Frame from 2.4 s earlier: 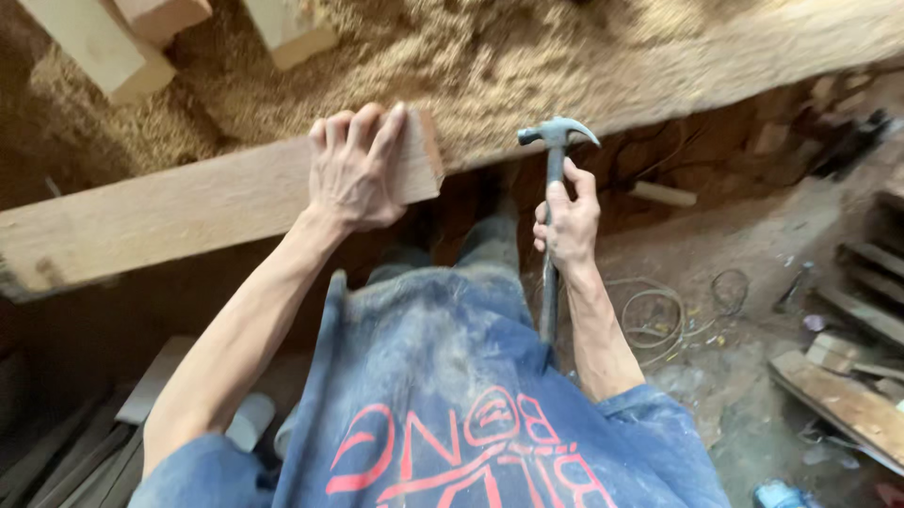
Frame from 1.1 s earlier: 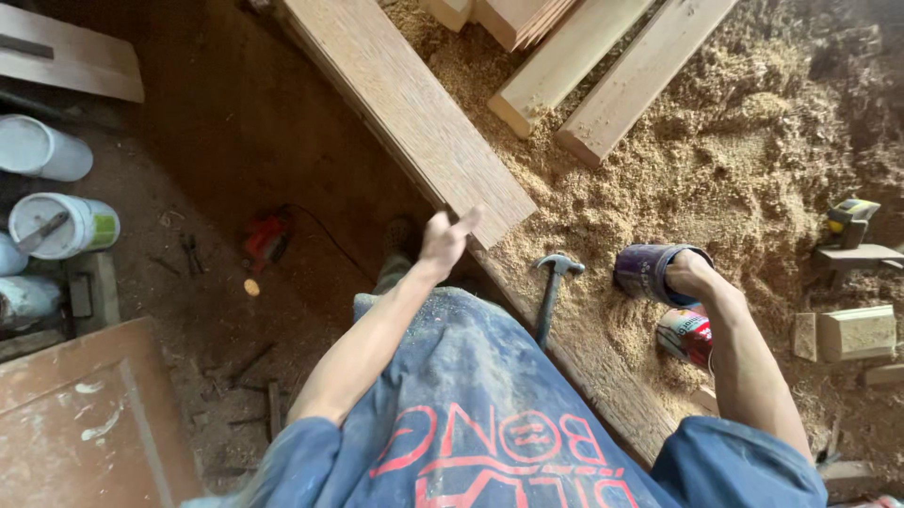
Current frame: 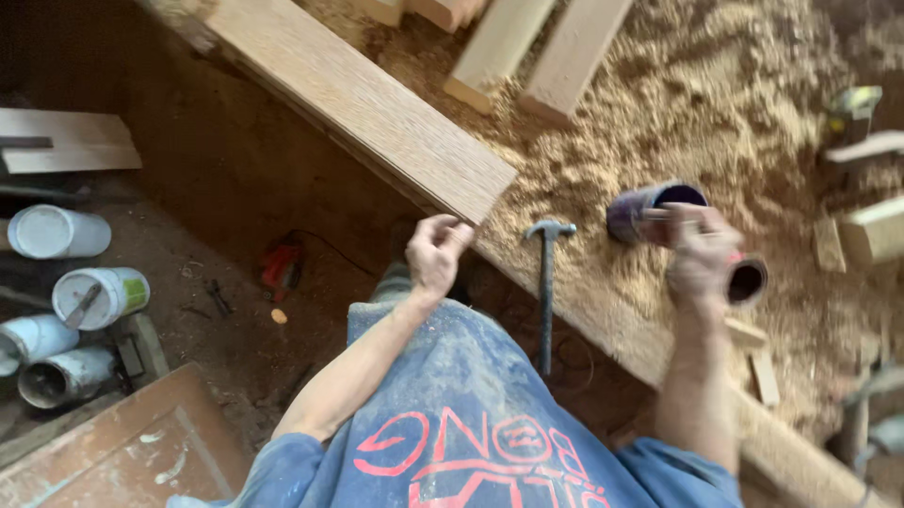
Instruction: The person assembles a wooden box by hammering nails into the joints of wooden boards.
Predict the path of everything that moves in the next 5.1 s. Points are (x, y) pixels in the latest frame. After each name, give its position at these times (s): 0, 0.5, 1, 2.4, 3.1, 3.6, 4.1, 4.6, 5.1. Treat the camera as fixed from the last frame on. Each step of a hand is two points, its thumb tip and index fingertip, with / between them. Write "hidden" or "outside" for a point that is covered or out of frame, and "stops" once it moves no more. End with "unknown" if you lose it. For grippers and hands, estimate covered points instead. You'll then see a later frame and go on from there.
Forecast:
claw hammer: (547, 282) (547, 282) (547, 282) (541, 263) (550, 243) (518, 264) (501, 246) (528, 253) (635, 271)
long wooden box frame: (360, 106) (360, 106) (360, 106) (360, 106) (360, 106) (360, 106) (261, 38) (257, 45) (284, 48)
single steel nail: (655, 213) (510, 240) (488, 231) (469, 174) stops
left hand: (472, 229)/(456, 219) (503, 253)/(502, 236) (485, 240)/(485, 223) (492, 183)/(492, 180) (494, 183)/(495, 179) (480, 208)/(490, 152) (474, 221)/(488, 138) (484, 213)/(494, 131) (489, 208)/(492, 138)
right hand: (682, 204)/(665, 211) (524, 248)/(504, 244) (491, 251)/(481, 249) (536, 252)/(551, 227) (530, 252)/(555, 228) (513, 248)/(531, 224) (504, 234)/(508, 215) (522, 243)/(524, 228) (526, 243)/(525, 223)

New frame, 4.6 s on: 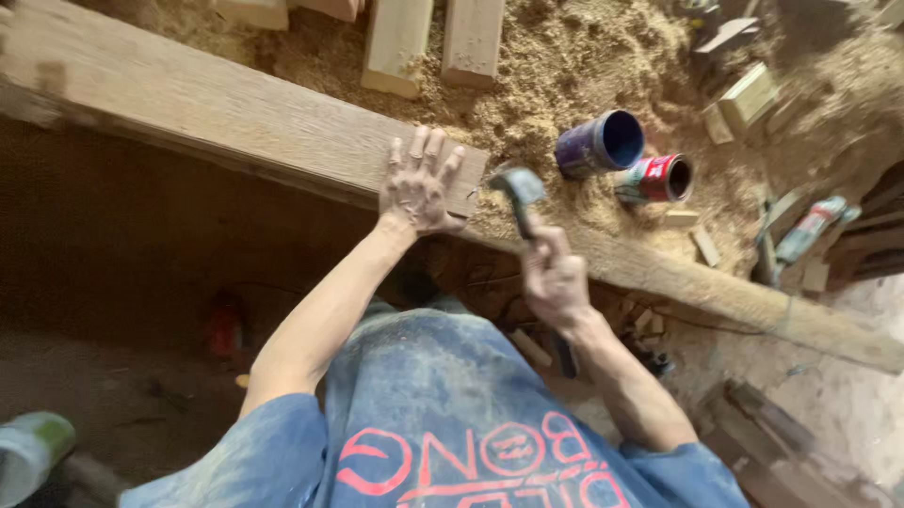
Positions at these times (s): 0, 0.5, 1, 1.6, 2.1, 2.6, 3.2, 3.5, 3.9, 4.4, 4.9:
claw hammer: (534, 247) (656, 241) (717, 248) (510, 247) (515, 250) (511, 254) (712, 299) (590, 228) (534, 241) (538, 224) (571, 237)
long wooden box frame: (247, 116) (262, 114) (269, 114) (265, 100) (264, 109) (267, 114) (259, 115) (260, 118) (253, 103) (243, 95) (262, 107)
left hand: (461, 215)/(452, 131) (463, 208)/(451, 138) (464, 223)/(455, 140) (468, 215)/(460, 130) (466, 221)/(457, 134) (469, 214)/(459, 141) (427, 159)/(418, 115) (431, 161)/(422, 117) (426, 155)/(420, 109) stops
right hand: (529, 240)/(530, 226) (550, 242)/(541, 223) (561, 230)/(558, 210) (512, 238)/(510, 244) (512, 232)/(510, 247) (506, 250)/(510, 267) (625, 256)/(601, 245) (591, 242)/(570, 254) (541, 243)/(526, 257) (538, 236)/(529, 245) (554, 258)/(530, 265)

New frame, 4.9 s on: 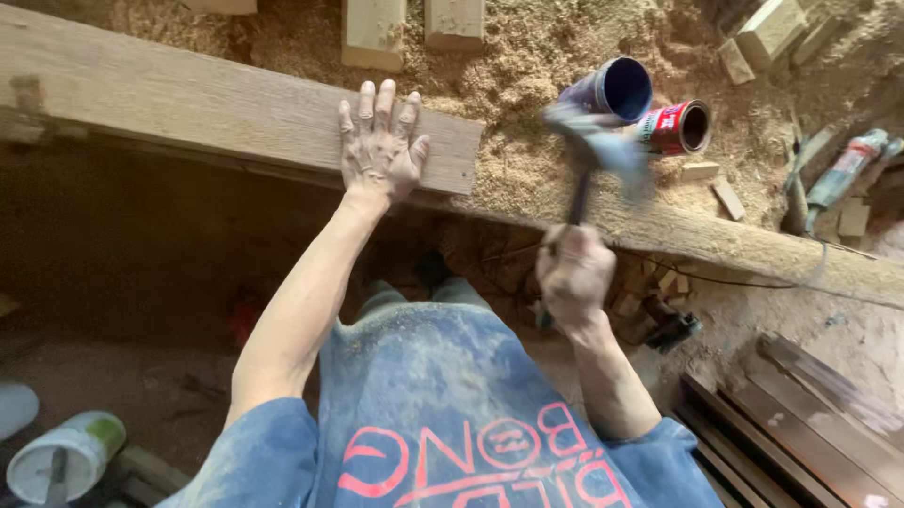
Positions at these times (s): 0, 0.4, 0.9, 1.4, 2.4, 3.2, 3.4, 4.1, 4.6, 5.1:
claw hammer: (579, 205) (540, 229) (570, 232) (674, 255) (610, 258) (651, 252) (635, 268) (578, 244) (542, 244) (563, 197)
long wooden box frame: (243, 110) (248, 116) (307, 102) (332, 131) (349, 126) (342, 121) (340, 122) (272, 113) (277, 117) (288, 98)
left hand: (420, 131)/(408, 82) (412, 140)/(400, 90) (421, 147)/(405, 103) (455, 127)/(403, 138) (475, 120)/(440, 129) (474, 109)/(424, 135) (479, 111)/(431, 134) (472, 106)/(456, 101) (475, 100)/(462, 98) (357, 123)/(368, 97)
right hand: (561, 230)/(537, 240) (530, 241)/(520, 243) (492, 252)/(481, 262) (631, 264)/(611, 244) (567, 281)/(554, 277) (515, 272)/(504, 257) (555, 272)/(540, 273) (531, 247)/(549, 215) (527, 252)/(539, 222) (551, 217)/(565, 202)

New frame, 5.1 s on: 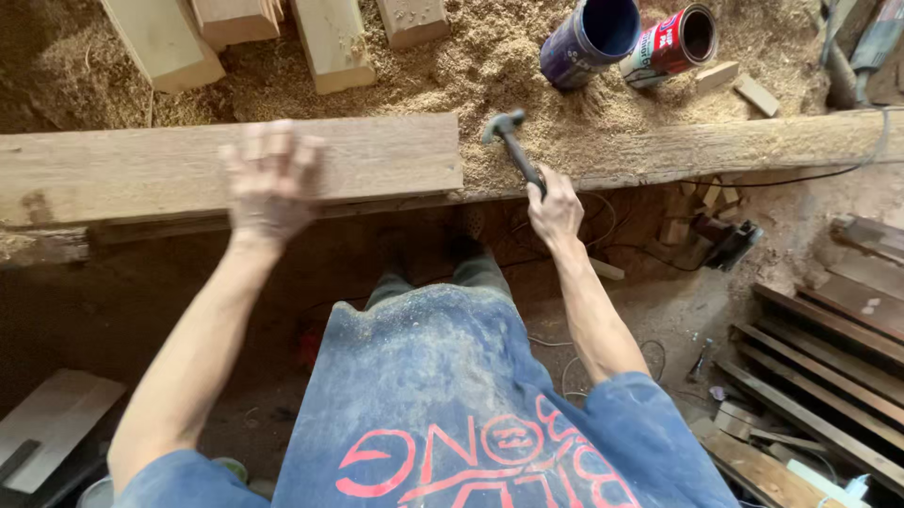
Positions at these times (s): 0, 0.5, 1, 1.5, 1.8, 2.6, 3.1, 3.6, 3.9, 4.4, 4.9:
claw hammer: (525, 167) (534, 158) (563, 162) (569, 156) (589, 128) (589, 128) (589, 128) (521, 143) (523, 168) (514, 231) (494, 228)
long wooden box frame: (226, 169) (266, 200) (292, 200) (313, 194) (309, 193) (309, 166) (311, 164) (279, 151) (303, 157) (289, 176) (268, 186)
left hand: (299, 166)/(300, 139) (264, 157)/(285, 145) (291, 166)/(298, 148) (399, 258)/(376, 222) (390, 241)/(362, 231) (432, 146)/(402, 133) (489, 144)/(466, 118) (446, 120)/(424, 132) (440, 120)/(425, 129) (451, 126)/(431, 142) (449, 123)/(433, 133)
right hand: (530, 184)/(542, 163) (521, 188)/(531, 165) (524, 192)/(537, 168) (522, 195)/(538, 169) (478, 227)/(483, 199) (496, 154)/(503, 150) (497, 151)/(500, 143) (502, 179)/(519, 149) (509, 178)/(516, 151) (517, 220)/(507, 201) (498, 217)/(494, 195)

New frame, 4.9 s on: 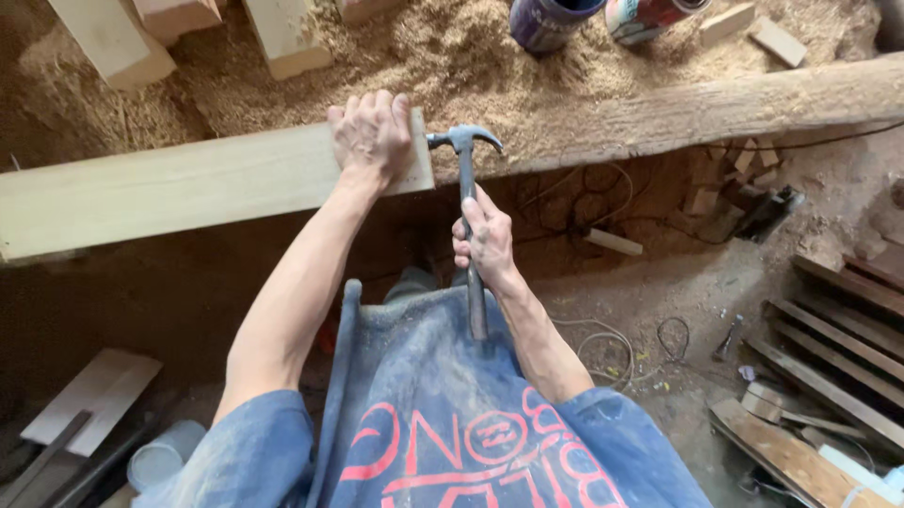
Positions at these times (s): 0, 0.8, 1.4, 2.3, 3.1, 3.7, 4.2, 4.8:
claw hammer: (469, 212) (535, 110) (554, 121) stops
long wooden box frame: (219, 183) (232, 186) (251, 184) (307, 208) (314, 192) (301, 197) (262, 213) (284, 180)
left hand: (406, 103)/(395, 115) (427, 115)/(416, 103) (446, 123)/(404, 108) (460, 214)/(438, 206) (450, 182)/(428, 172) (463, 177)/(435, 164) (465, 188)/(436, 184) (474, 198)/(453, 193)
right hand: (467, 201)/(464, 177) (552, 102)/(554, 87) outside (680, 63)/(667, 64) outside outside (692, 20)/(689, 15) (698, 73)/(696, 66)

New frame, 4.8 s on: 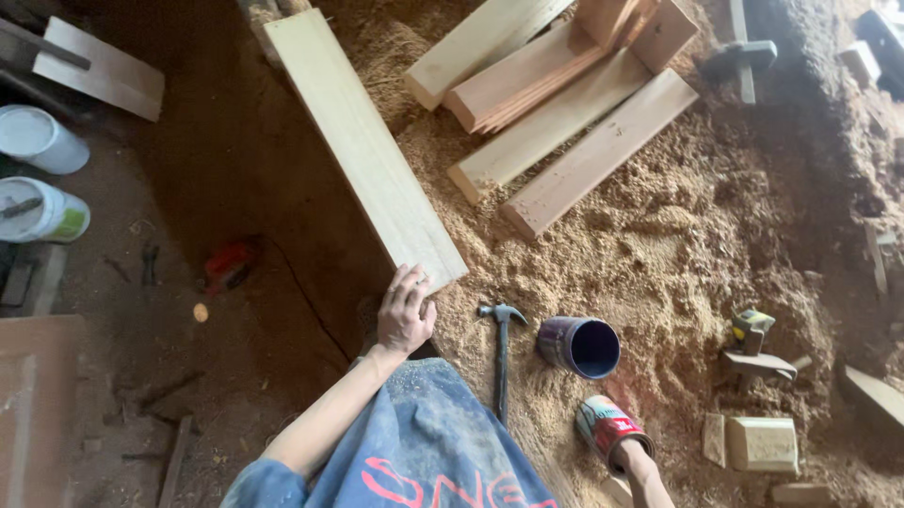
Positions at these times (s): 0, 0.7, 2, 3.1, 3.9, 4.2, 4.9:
claw hammer: (501, 356) (501, 356) (501, 356) (514, 342) (515, 320) (506, 298) (518, 294)
long wooden box frame: (364, 152) (379, 153) (348, 136) stops
small bunch of nails: hidden hidden (661, 438) (469, 225) (477, 228) stops
left hand: (429, 299)/(429, 278) (491, 309)/(491, 297) (666, 444)/(657, 436) (479, 232)/(471, 229) (484, 228)/(478, 224) stops
right hand: (588, 438)/(592, 434) (620, 436)/(626, 433) (659, 454)/(649, 455) (514, 346)/(530, 336) (508, 282)/(513, 264) (506, 259)/(521, 237) (513, 244)/(520, 224)

